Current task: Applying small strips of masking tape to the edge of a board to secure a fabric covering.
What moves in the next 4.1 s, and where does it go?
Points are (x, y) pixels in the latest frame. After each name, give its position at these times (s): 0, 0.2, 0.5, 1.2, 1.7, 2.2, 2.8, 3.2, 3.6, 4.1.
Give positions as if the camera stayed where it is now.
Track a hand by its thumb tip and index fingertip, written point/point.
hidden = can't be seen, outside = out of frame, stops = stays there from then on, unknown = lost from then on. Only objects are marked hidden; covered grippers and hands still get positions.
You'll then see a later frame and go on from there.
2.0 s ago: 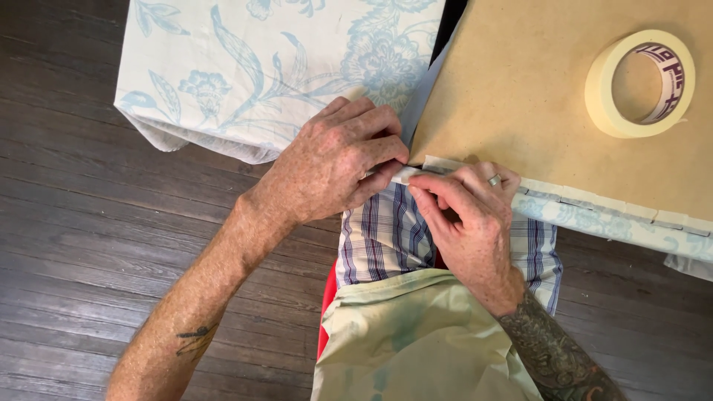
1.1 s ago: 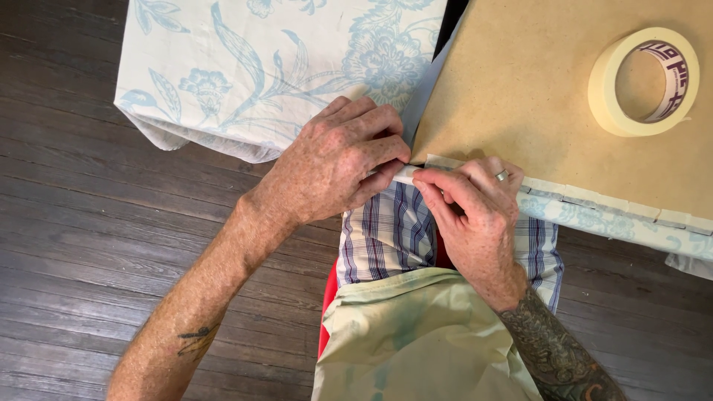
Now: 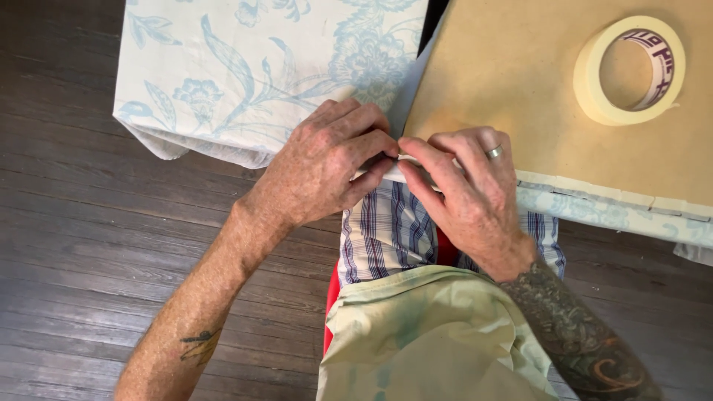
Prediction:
left hand: (396, 158)/(393, 149) (391, 159)/(390, 152) (401, 170)/(397, 147) (410, 151)/(396, 164) (415, 151)/(406, 162) (406, 161)/(393, 159) (396, 155)/(385, 147) (391, 148)/(381, 146) (388, 150)/(384, 136) (396, 165)/(388, 120)
right hand: (402, 157)/(407, 140) (413, 163)/(415, 140) (411, 166)/(421, 146) (429, 175)/(438, 164) (417, 176)/(423, 160) (415, 167)/(430, 163) (424, 161)/(425, 164) (428, 162)/(424, 171) (419, 167)/(424, 173) (414, 170)/(417, 165)

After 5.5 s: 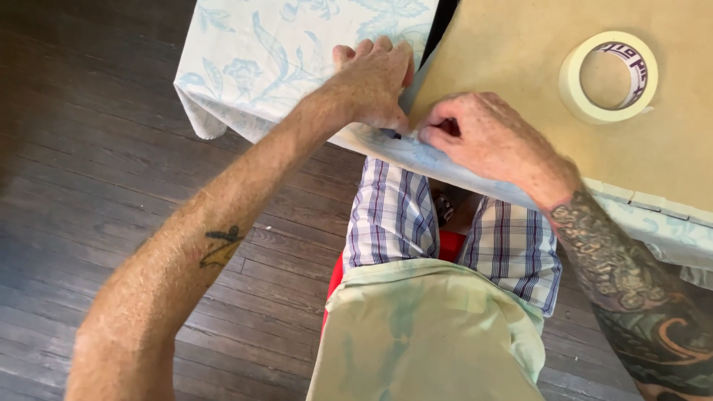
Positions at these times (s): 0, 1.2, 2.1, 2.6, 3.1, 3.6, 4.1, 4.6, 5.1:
brown board with black fabric covering: (585, 84) (585, 84) (585, 84) (585, 84) (585, 84) (585, 84) (585, 84) outside outside
roll of masking tape: (609, 77) (609, 77) (609, 77) (609, 77) (609, 77) (609, 77) (609, 77) (596, 110) (580, 121)
left hand: (402, 138)/(404, 89) (384, 117)/(376, 124) (381, 115)/(377, 118) (407, 122)/(399, 125) (477, 152)/(466, 147) (576, 256)/(557, 230) (559, 256)/(535, 234) (551, 245)/(519, 221) (541, 227)/(521, 206)
right hand: (422, 137)/(423, 139) (417, 134)/(404, 124) (419, 139)/(400, 127) (467, 135)/(460, 132) outside outside outside outside outside

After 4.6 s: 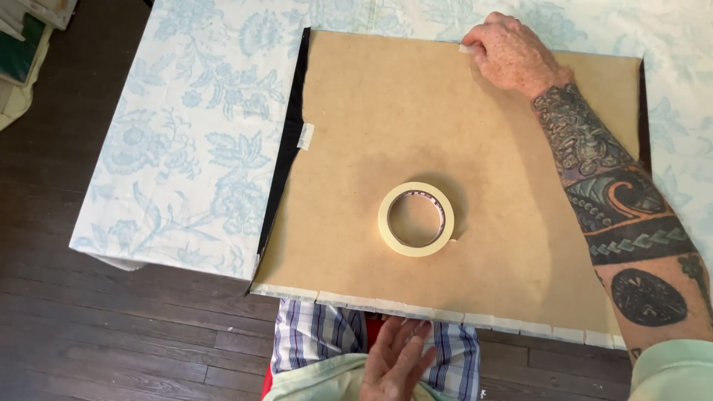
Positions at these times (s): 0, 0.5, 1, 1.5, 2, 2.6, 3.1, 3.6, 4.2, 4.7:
brown board with black fabric covering: (457, 173) (432, 204) (423, 207) (450, 174) (443, 245) (418, 240) (420, 206) (429, 182) (432, 175) (428, 165)
roll of masking tape: (416, 218) (384, 234) (364, 210) (427, 79) (511, 178) (473, 182) (486, 150) (477, 136) (478, 131) (480, 129)
left hand: (415, 342)/(400, 315) (362, 341)/(368, 312) (308, 296)/(309, 288) (325, 41)/(309, 35) (489, 83)/(479, 88) (452, 108)/(463, 86) (423, 170)/(444, 142) (353, 299)/(367, 278) (344, 295)/(369, 270) (346, 272)/(365, 251)
right hand: (476, 46)/(466, 43) (524, 82)/(506, 83) (560, 121)/(548, 116) (660, 267)/(632, 238) outside outside (426, 382)/(416, 347) (410, 370)/(408, 330) (446, 341)/(465, 300) (446, 330)/(457, 278)

